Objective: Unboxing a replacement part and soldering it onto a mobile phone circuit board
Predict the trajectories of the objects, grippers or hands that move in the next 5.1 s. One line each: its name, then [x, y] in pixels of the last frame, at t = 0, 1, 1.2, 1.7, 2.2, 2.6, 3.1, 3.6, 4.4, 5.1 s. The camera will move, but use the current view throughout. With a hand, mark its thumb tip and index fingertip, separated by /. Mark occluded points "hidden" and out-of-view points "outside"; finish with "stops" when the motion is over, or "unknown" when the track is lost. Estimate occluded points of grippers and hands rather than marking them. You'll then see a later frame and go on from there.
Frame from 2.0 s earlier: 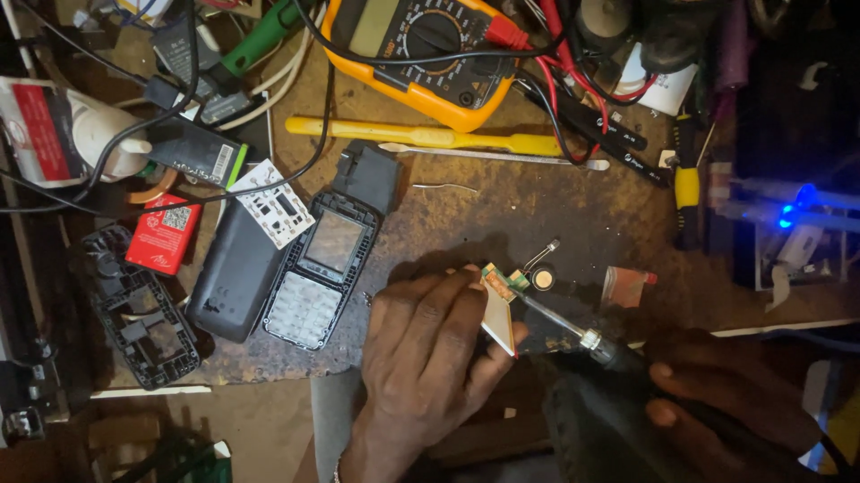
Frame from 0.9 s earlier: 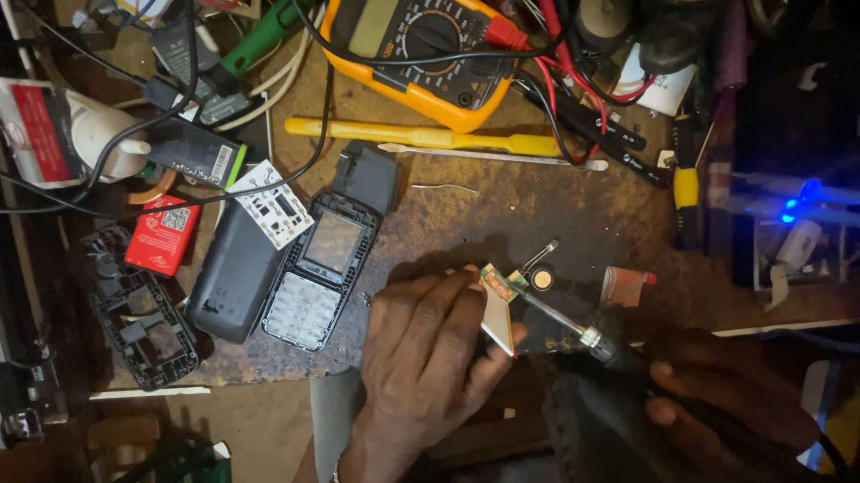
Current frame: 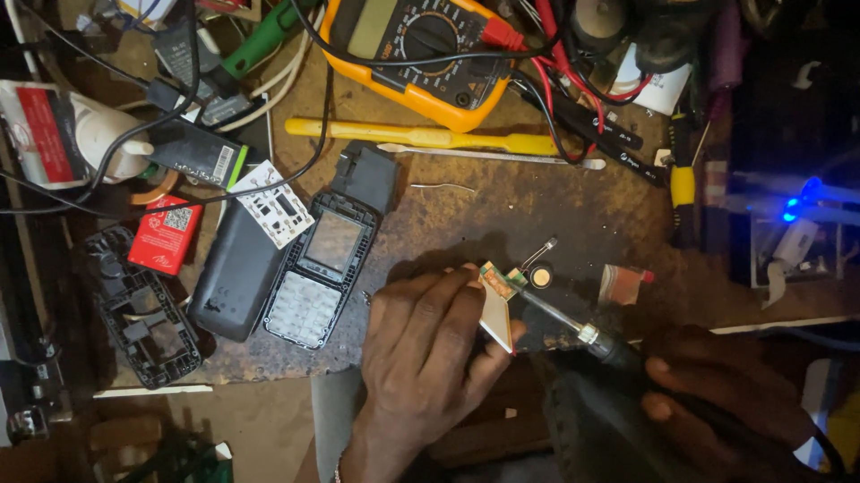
green phone circuit board with white display: [496, 309] [498, 309] [498, 309] [496, 308] [495, 308] [495, 308] [490, 304] [473, 303] stops
left hand: [520, 329]/[484, 291] [519, 327]/[484, 289] [520, 328]/[483, 289] [519, 325]/[481, 291] [517, 326]/[482, 289] [517, 328]/[483, 288] [511, 326]/[471, 288] [610, 462]/[609, 452] [595, 421]/[593, 390] [591, 449]/[606, 437]
right hand: [642, 400]/[653, 362] [646, 403]/[658, 363] [647, 403]/[657, 365] [643, 402]/[652, 362] [644, 403]/[652, 361] [646, 404]/[655, 361] [662, 399]/[672, 358] [672, 392]/[675, 356] [654, 393]/[656, 354] [666, 402]/[667, 350]

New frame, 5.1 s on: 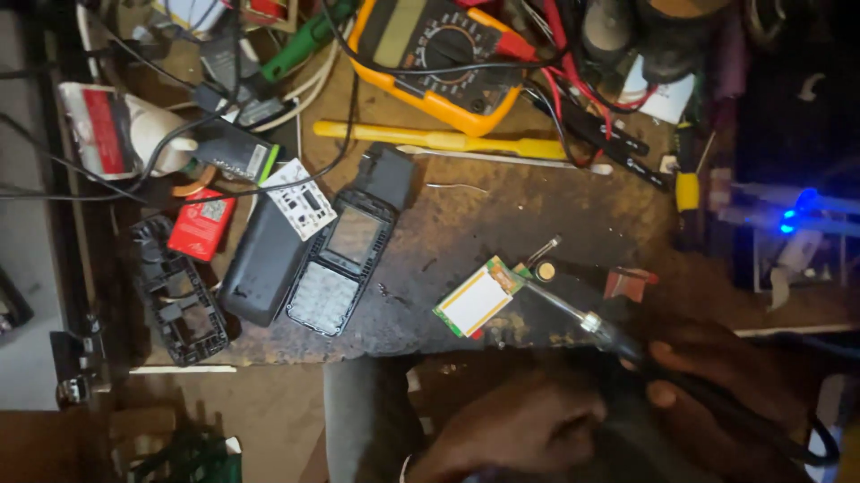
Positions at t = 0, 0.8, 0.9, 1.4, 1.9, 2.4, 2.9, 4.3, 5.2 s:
soldering iron with black handle: [632, 350] [629, 342] [625, 342] [619, 342] stops
left hand: [586, 440]/[600, 430] [484, 331]/[425, 285] [485, 329]/[436, 289] [482, 331]/[441, 293] [495, 343]/[452, 303] [509, 347]/[459, 292] [487, 326]/[459, 265] [507, 318]/[469, 261] [507, 315]/[475, 267]
right hand: [659, 396]/[659, 345] [652, 378]/[659, 342] [659, 380]/[659, 340] [643, 388]/[640, 337] [637, 389]/[638, 341] [637, 388]/[646, 341] [633, 389]/[636, 339] [634, 378]/[639, 335] [631, 377]/[635, 338]

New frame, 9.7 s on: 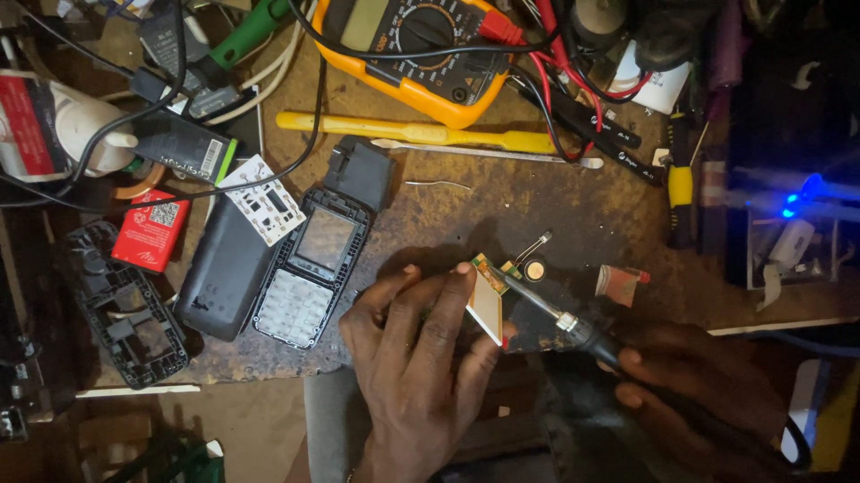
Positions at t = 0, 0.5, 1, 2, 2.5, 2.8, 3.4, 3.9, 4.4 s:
soldering iron with black handle: [606, 352] [604, 351] [608, 352] [609, 357] [610, 359] [611, 360] [614, 361] stops
right hand: [620, 394]/[625, 355] [621, 398]/[624, 354] [622, 392]/[626, 354] [626, 403]/[628, 358] [621, 398]/[633, 359] [620, 395]/[635, 361] [627, 400]/[642, 362] [627, 397]/[639, 361] [629, 402]/[643, 369]

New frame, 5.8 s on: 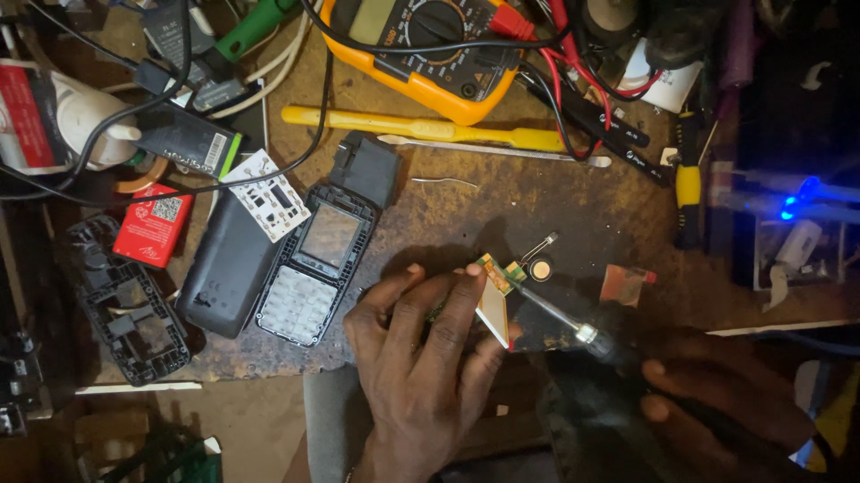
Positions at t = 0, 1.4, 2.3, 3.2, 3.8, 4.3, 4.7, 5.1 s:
soldering iron with black handle: [626, 362] [623, 357] [621, 355] [618, 351] [614, 350] [613, 352] [620, 349] [620, 350]
right hand: [641, 397]/[650, 361] [631, 393]/[646, 357] [634, 399]/[640, 355] [629, 391]/[637, 353] [629, 392]/[632, 348] [625, 397]/[632, 357] [633, 399]/[641, 353] [633, 388]/[640, 354]

